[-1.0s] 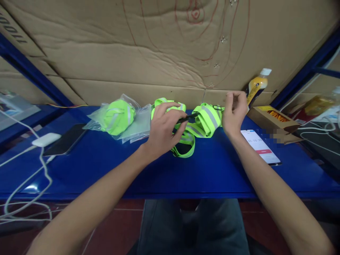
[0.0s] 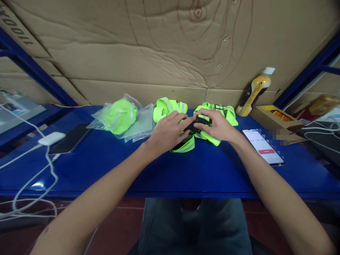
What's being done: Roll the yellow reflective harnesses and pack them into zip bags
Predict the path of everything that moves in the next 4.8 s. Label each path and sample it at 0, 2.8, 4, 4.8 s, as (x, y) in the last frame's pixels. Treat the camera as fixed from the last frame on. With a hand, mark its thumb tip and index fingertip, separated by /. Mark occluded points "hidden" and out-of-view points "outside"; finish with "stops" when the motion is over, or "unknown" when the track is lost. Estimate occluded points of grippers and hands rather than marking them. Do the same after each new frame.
yellow reflective harness: (194, 133) (179, 136) (186, 145) (184, 141)
left hand: (187, 129)/(193, 121) (120, 55)/(119, 63) (196, 125)/(193, 123) (191, 113)/(191, 113)
right hand: (194, 124)/(193, 121) (250, 76)/(236, 81) (200, 127)/(198, 120) (198, 122)/(197, 110)

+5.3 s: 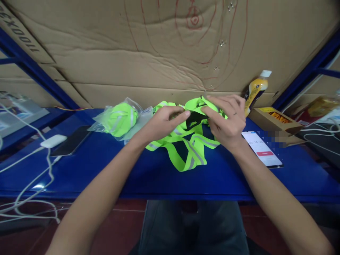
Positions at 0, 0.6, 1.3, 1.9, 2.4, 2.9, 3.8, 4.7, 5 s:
yellow reflective harness: (187, 139) (190, 138) (192, 133) (192, 133) (192, 133) (186, 126) (192, 135) (186, 125) (191, 129)
left hand: (192, 112)/(182, 124) (193, 122)/(185, 123) (192, 116)/(190, 115) (194, 108)/(193, 112) (196, 117)/(195, 114) (193, 120)/(190, 111) (192, 124)/(187, 123) (191, 118)/(184, 118) (194, 125)/(196, 122)
right hand: (210, 111)/(200, 109) (193, 123)/(194, 113) (205, 116)/(207, 94) (213, 114)/(203, 100) (203, 121)/(200, 119) (202, 121)/(201, 97) (198, 126)/(199, 119) (194, 126)/(188, 108) (198, 130)/(193, 125)

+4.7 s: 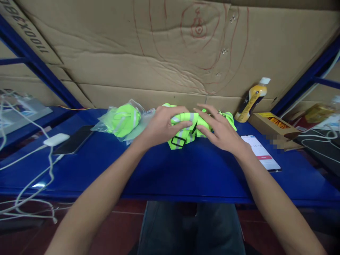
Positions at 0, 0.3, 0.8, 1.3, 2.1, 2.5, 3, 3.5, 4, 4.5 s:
yellow reflective harness: (188, 127) (193, 131) (193, 117) (203, 128) (200, 127) (205, 128) (197, 125) (196, 122) (195, 128) (196, 131)
left hand: (194, 121)/(187, 121) (196, 128)/(198, 125) (198, 130)/(190, 124) (191, 126)/(201, 129) (200, 134)/(202, 118) (200, 133)/(211, 127) (203, 130)/(199, 125) (200, 128)/(191, 120) (202, 128)/(188, 128) (195, 116)/(195, 126)
right hand: (196, 129)/(191, 111) (199, 133)/(195, 128) (199, 127)/(192, 109) (203, 137)/(195, 123) (197, 128)/(198, 111) (201, 142)/(196, 116) (205, 131)/(189, 119) (198, 116)/(200, 107) (205, 111)/(198, 120) (202, 115)/(196, 122)

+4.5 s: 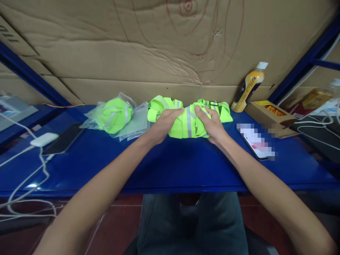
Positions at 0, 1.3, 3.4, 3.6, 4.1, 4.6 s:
yellow reflective harness: (189, 123) (187, 122) (203, 115) (203, 113) (213, 107) (217, 109)
clear zip bag: hidden hidden (139, 117) (136, 100) (176, 101) (186, 120)
left hand: (188, 107)/(189, 118) (197, 118)/(190, 121) (153, 116)/(143, 115) (142, 98)/(134, 103) (177, 116)/(174, 116) (178, 125)/(191, 113)
right hand: (194, 105)/(189, 114) (188, 111)/(187, 106) (201, 104)/(205, 102) (204, 102)/(207, 100) (215, 95)/(215, 94) (216, 101)/(216, 99)

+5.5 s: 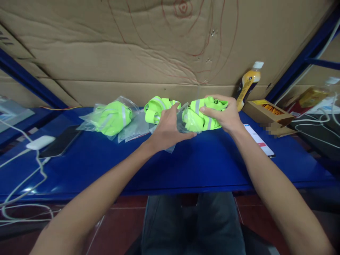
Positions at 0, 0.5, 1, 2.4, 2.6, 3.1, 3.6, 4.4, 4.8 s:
yellow reflective harness: (202, 115) (194, 120) (189, 122) (183, 120) (184, 125) (179, 120) (181, 121) (178, 119) (178, 123)
clear zip bag: (178, 126) (179, 124) (181, 123) (178, 120) (181, 123) (177, 119) (180, 120) (178, 118) (178, 122)
left hand: (196, 135)/(183, 103) (191, 134)/(184, 112) (186, 136)/(187, 116) (179, 130)/(180, 106) (181, 132)/(182, 118) (181, 129)/(178, 108) (188, 131)/(185, 104) (184, 125)/(178, 109) (189, 131)/(180, 111)
right hand: (198, 110)/(202, 101) (189, 114)/(194, 107) (185, 122)/(189, 112) (181, 119)/(192, 117) (176, 125)/(191, 127) (176, 130)/(176, 119) (179, 124)/(181, 128) (186, 119)/(184, 112) (180, 120)/(184, 117)

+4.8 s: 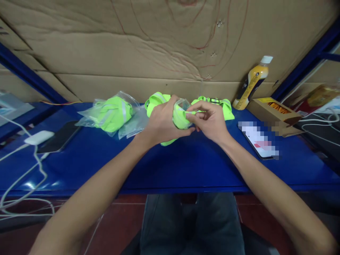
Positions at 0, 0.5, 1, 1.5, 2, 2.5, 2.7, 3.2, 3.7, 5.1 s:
yellow reflective harness: (178, 120) (171, 117) (173, 116) (176, 133) (182, 137) (179, 134) (180, 133) (177, 130) (176, 115) (109, 107)
clear zip bag: (178, 119) (172, 116) (174, 115) (176, 130) (181, 134) (178, 131) (179, 130) (176, 128) (177, 112) (111, 107)
yellow reflective harness: (158, 101) (158, 101) (158, 101) (158, 101) (158, 101) (158, 101) (158, 101) (158, 101) (158, 101) (166, 109)
left hand: (190, 129)/(182, 108) (181, 119)/(172, 104) (188, 125)/(176, 107) (193, 114)/(185, 106) (194, 111)/(194, 112) (189, 112)/(181, 111) (191, 106)/(185, 108) (176, 97)/(176, 108) (183, 102)/(175, 95) (144, 97)/(145, 91)
right hand: (181, 116)/(185, 114) (184, 120)/(175, 110) (175, 134)/(168, 114) (186, 110)/(185, 120) (187, 112)/(188, 114) (185, 106)/(190, 113) (186, 109)/(193, 116) (190, 107)/(194, 110) (202, 96)/(202, 103) (177, 106)/(181, 107)

